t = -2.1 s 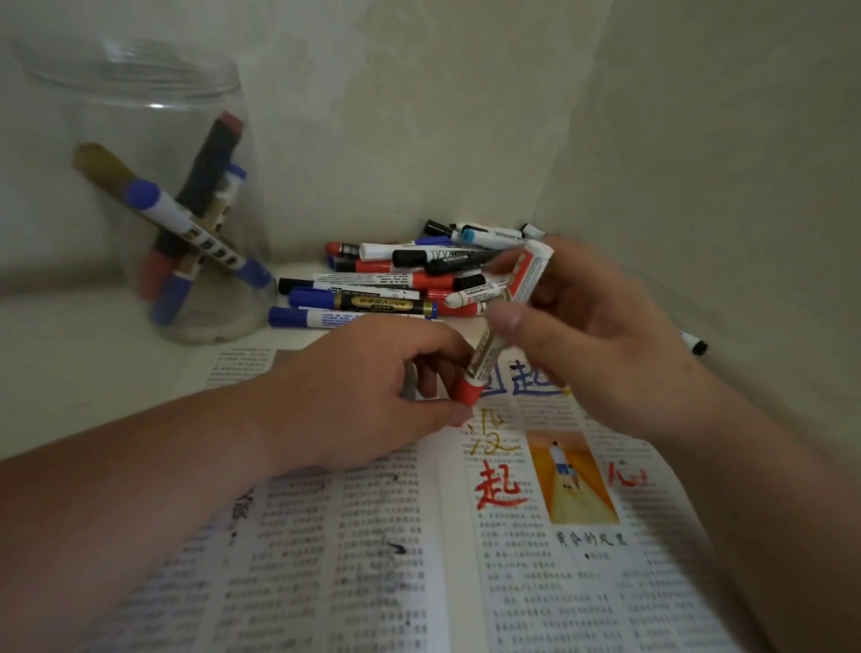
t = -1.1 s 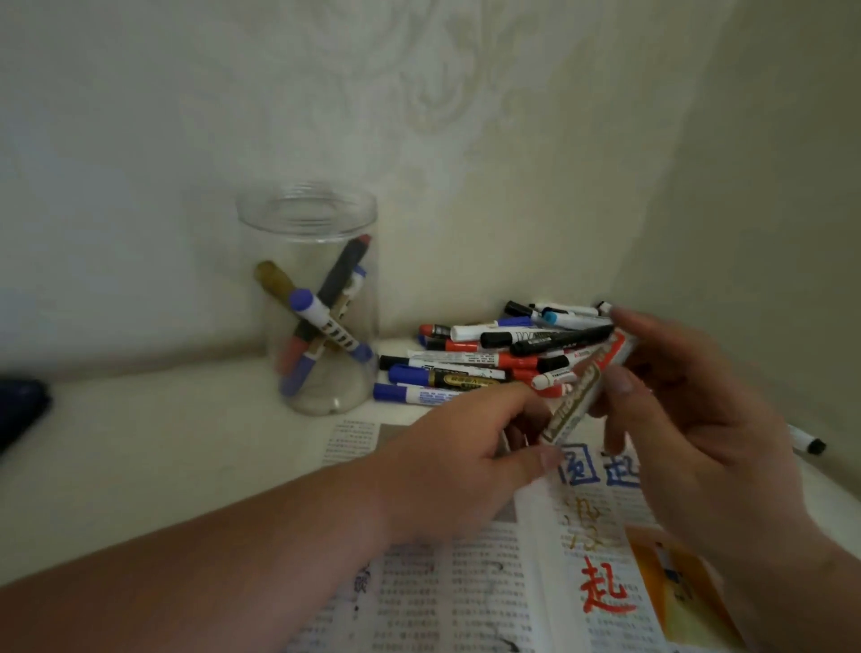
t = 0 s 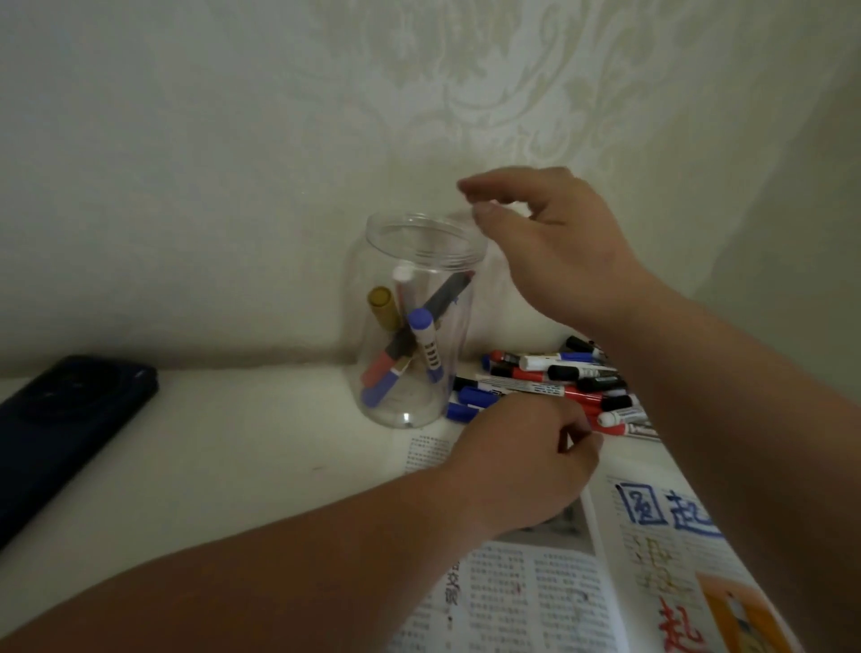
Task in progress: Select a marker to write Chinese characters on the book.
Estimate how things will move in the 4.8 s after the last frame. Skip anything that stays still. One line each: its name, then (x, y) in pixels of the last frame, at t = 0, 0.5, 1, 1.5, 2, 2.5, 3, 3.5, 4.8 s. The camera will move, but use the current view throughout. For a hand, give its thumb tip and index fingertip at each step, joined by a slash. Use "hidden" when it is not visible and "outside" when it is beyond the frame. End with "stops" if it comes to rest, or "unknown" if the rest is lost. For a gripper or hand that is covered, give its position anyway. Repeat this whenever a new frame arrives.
white retractable marker with red push button: (623, 417) (632, 415) (663, 390) (700, 441) (670, 434) (660, 444) (676, 458) outside (817, 608)
left hand: (607, 431)/(600, 455) (568, 425)/(591, 423) (573, 428)/(598, 433) (692, 539)/(689, 485) (686, 518)/(701, 478) (673, 521)/(686, 498) (708, 519)/(723, 465) (670, 589)/(669, 542) outside/(672, 552)
right hand: (483, 196)/(458, 182) (663, 440)/(636, 398) (656, 394)/(651, 387) (702, 390)/(689, 413) (655, 400)/(645, 424) (647, 408)/(637, 427) (664, 447)/(640, 400) (770, 426)/(818, 444) (711, 644)/(731, 650)

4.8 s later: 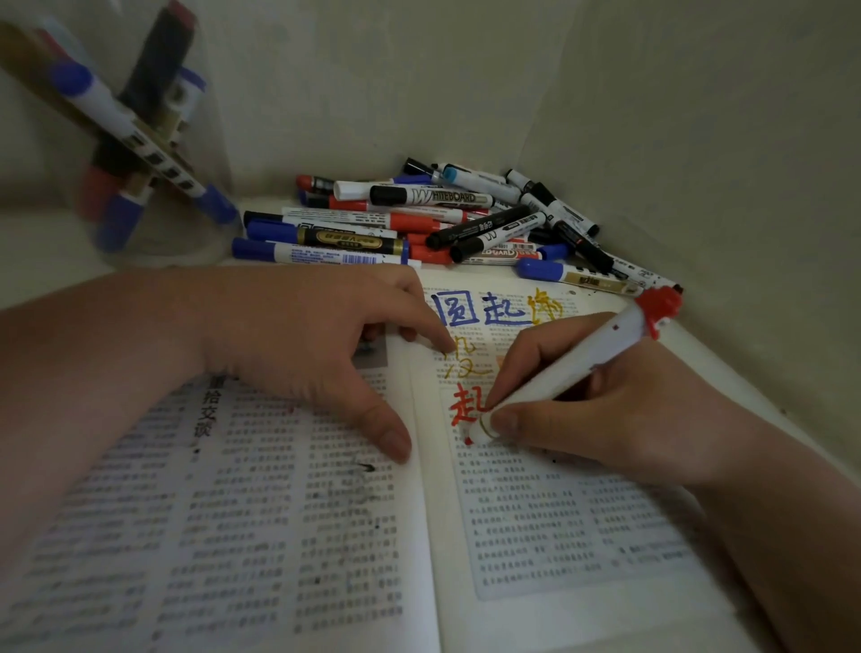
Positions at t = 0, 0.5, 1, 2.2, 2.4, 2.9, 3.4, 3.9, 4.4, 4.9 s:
white retractable marker with red push button: (576, 365) (571, 382) (577, 369) (640, 281) (555, 281) (515, 269) (498, 245) (475, 192) outside outside
white and blue whiteboard marker: (320, 256) (320, 256) (320, 256) (320, 256) (320, 256) (320, 256) (320, 256) (320, 256) (320, 256) (337, 255)
left hand: (411, 461)/(472, 351) (415, 457)/(470, 347) (414, 455)/(471, 348) (440, 402)/(468, 327) (434, 261)/(460, 274) (462, 308)/(440, 322) (424, 213)/(429, 294) (431, 250)/(408, 251) (348, 119)/(381, 177) (393, 223)/(385, 247)
right hand: (485, 421)/(498, 420) (483, 444)/(491, 433) (490, 432)/(509, 424) (585, 257)/(589, 211) (614, 39)/(533, 173) (553, 155)/(508, 152) (583, 104)/(522, 174) (501, 145)/(480, 140) outside outside

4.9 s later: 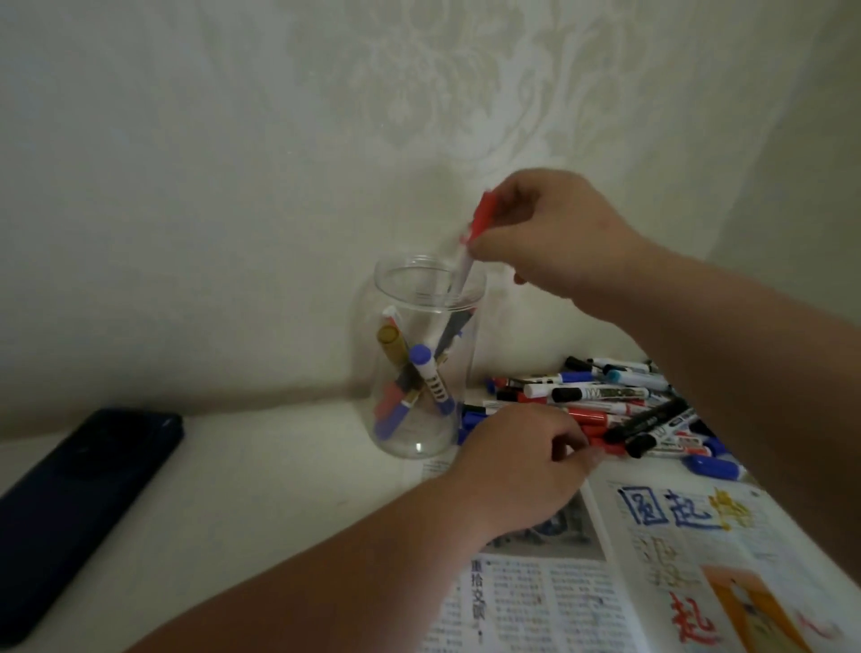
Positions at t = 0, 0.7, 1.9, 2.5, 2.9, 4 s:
white retractable marker with red push button: (465, 259) (392, 378) stops
white and blue whiteboard marker: (559, 457) (570, 451) (717, 465) (719, 448) (726, 461) (854, 446)
left hand: (611, 443)/(596, 456) (557, 443)/(587, 424) (693, 484)/(697, 498) (687, 467)/(682, 483) (698, 481)/(702, 481) (622, 465)/(655, 483)
right hand: (470, 239)/(475, 216) (674, 462)/(676, 462) (705, 469)/(694, 444) (698, 453)/(673, 438) (688, 456)/(665, 458) outside/(834, 404)

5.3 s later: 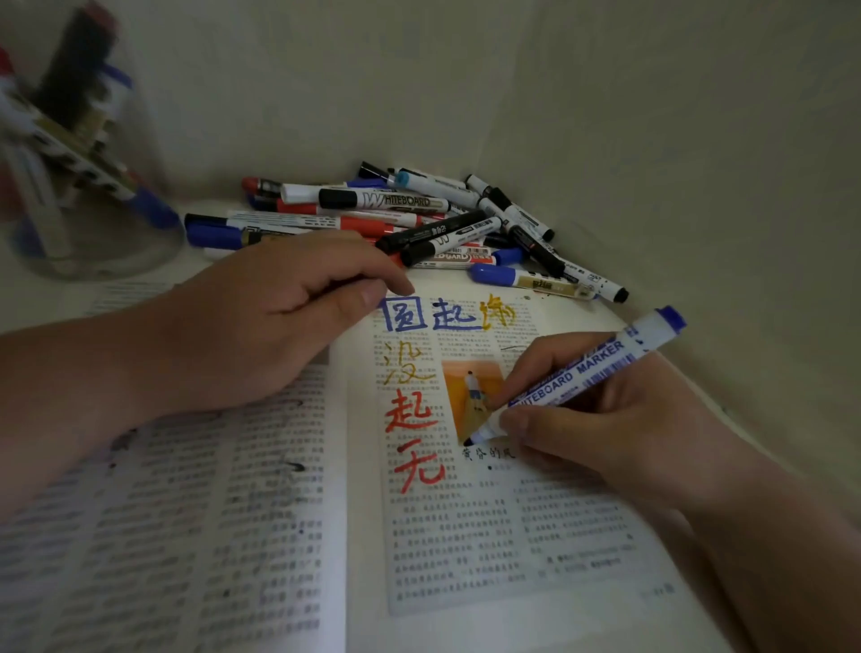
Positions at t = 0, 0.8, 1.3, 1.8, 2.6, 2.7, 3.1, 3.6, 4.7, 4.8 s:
white and blue whiteboard marker: (579, 376) (565, 397) (581, 381) (581, 386) (562, 370) (563, 323) (439, 297) (525, 255) (418, 293) (420, 291)
blue cap of whiteboard marker: hidden (498, 383) (498, 383) (498, 383) (491, 377) (475, 334) (326, 248) (360, 295) (395, 350) (389, 337)
left hand: (393, 275)/(421, 293) (347, 327)/(397, 312) (393, 362)/(430, 356) (395, 357)/(419, 353) (393, 346)/(416, 341) (406, 348)/(428, 310) (357, 270)/(366, 231) (393, 313)/(400, 275) (412, 344)/(398, 337) (408, 341)/(396, 341)
right hand: (484, 418)/(505, 419) (478, 446)/(492, 451) (489, 427)/(511, 429) (508, 442)/(518, 441) (484, 407)/(474, 374) (463, 351)/(455, 289) (321, 277)/(299, 189) (454, 201)/(462, 239) (376, 218)/(375, 145) (377, 221)/(374, 143)

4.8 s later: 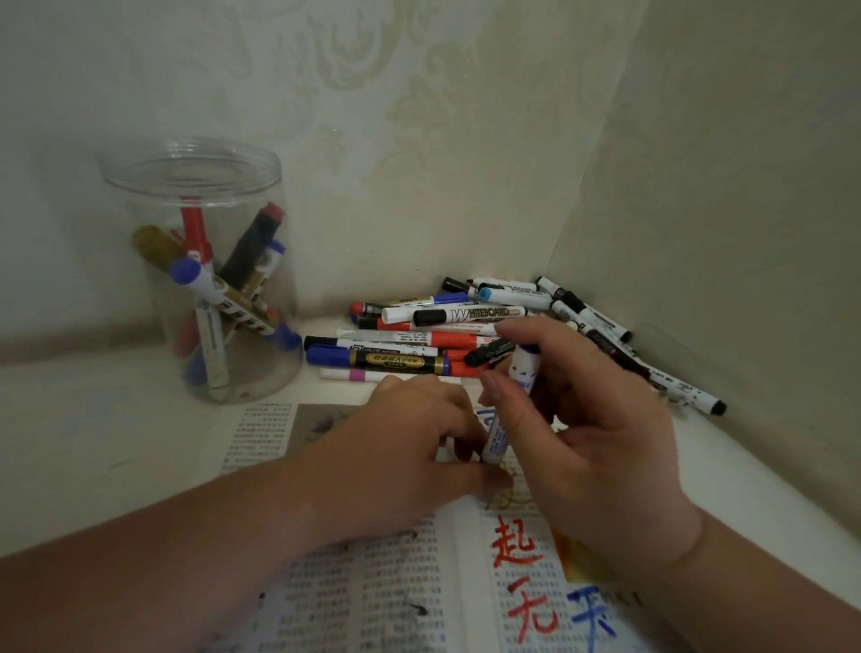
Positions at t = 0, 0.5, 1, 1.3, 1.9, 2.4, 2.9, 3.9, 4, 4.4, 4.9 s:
white and blue whiteboard marker: (509, 404) (516, 331) (236, 71) (267, 305) stops
blue cap of whiteboard marker: (483, 452) (455, 388) (229, 171) (258, 373) stops
black and gold marker with blue end: (379, 359) (379, 359) (379, 359) (379, 359) (419, 371) (481, 349) (511, 390) (611, 369) (607, 366) (626, 409) (676, 455)
blue cap of black and gold marker: (328, 355) (328, 355) (328, 355) (328, 355) (370, 359) (412, 362) (432, 376) (471, 403) (471, 415) (485, 441) (473, 443)
left hand: (515, 474)/(493, 461) (481, 375)/(466, 390) (409, 326)/(419, 342) (411, 333)/(411, 358) (359, 318)/(372, 356) (442, 356)/(438, 304) (496, 404)/(512, 383) (499, 426)/(515, 375) (509, 447)/(508, 405) (513, 479)/(526, 447) (505, 485)/(517, 459)
right hand: (491, 371)/(495, 316) (528, 310)/(544, 218) outside (276, 93)/(246, 56) (435, 365)/(424, 364) (485, 319)/(488, 309) (519, 387)/(508, 372) (614, 357)/(629, 374) (614, 358)/(605, 372) (619, 489)/(617, 469) (686, 549)/(690, 530)

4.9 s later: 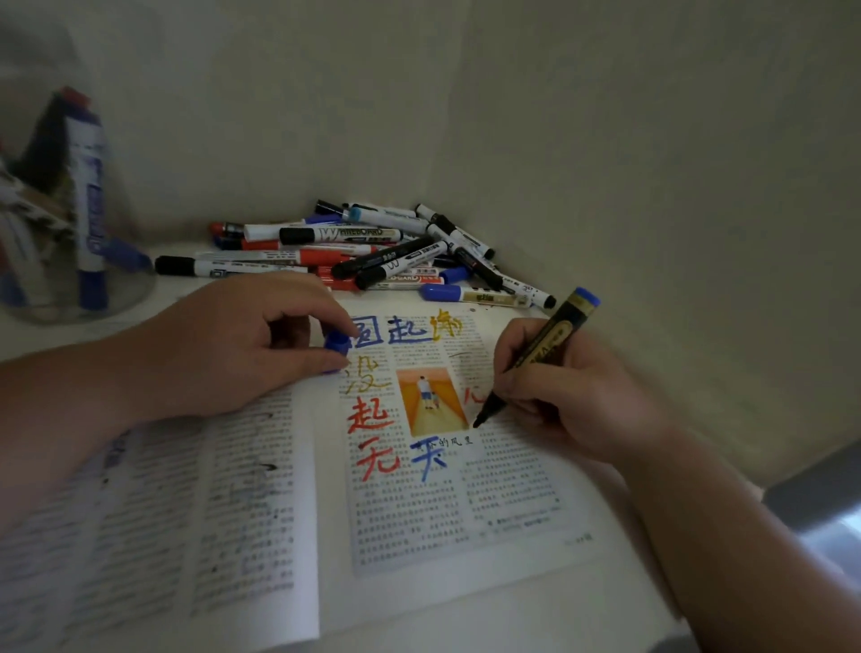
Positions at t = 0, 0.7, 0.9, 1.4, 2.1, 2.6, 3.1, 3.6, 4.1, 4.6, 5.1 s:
black and gold marker with blue end: (537, 357) (546, 372) (535, 368) (526, 369) (525, 369) (528, 370) (518, 383) (532, 380) (523, 385) (524, 393) (475, 247)
blue cap of black and gold marker: (338, 343) (390, 346) (401, 359) (405, 364) (400, 362) (398, 360) (400, 361) (399, 360) (400, 359) stops
left hand: (351, 362)/(363, 341) (407, 367)/(417, 336) (418, 381)/(431, 338) (422, 380)/(436, 348) (413, 380)/(426, 348) (413, 382)/(425, 351) (414, 381)/(424, 349) (414, 380)/(425, 350) (414, 378)/(429, 346) (414, 378)/(415, 348) (419, 371)/(408, 352)
right hand: (495, 391)/(499, 378) (483, 401)/(502, 401) (483, 399)/(492, 400) (480, 398)/(493, 400) (477, 398)/(486, 397) (482, 401)/(494, 403) (471, 417)/(479, 412) (488, 421)/(499, 416) (479, 423)/(485, 420) (483, 438)/(495, 433) (436, 283)/(440, 284)

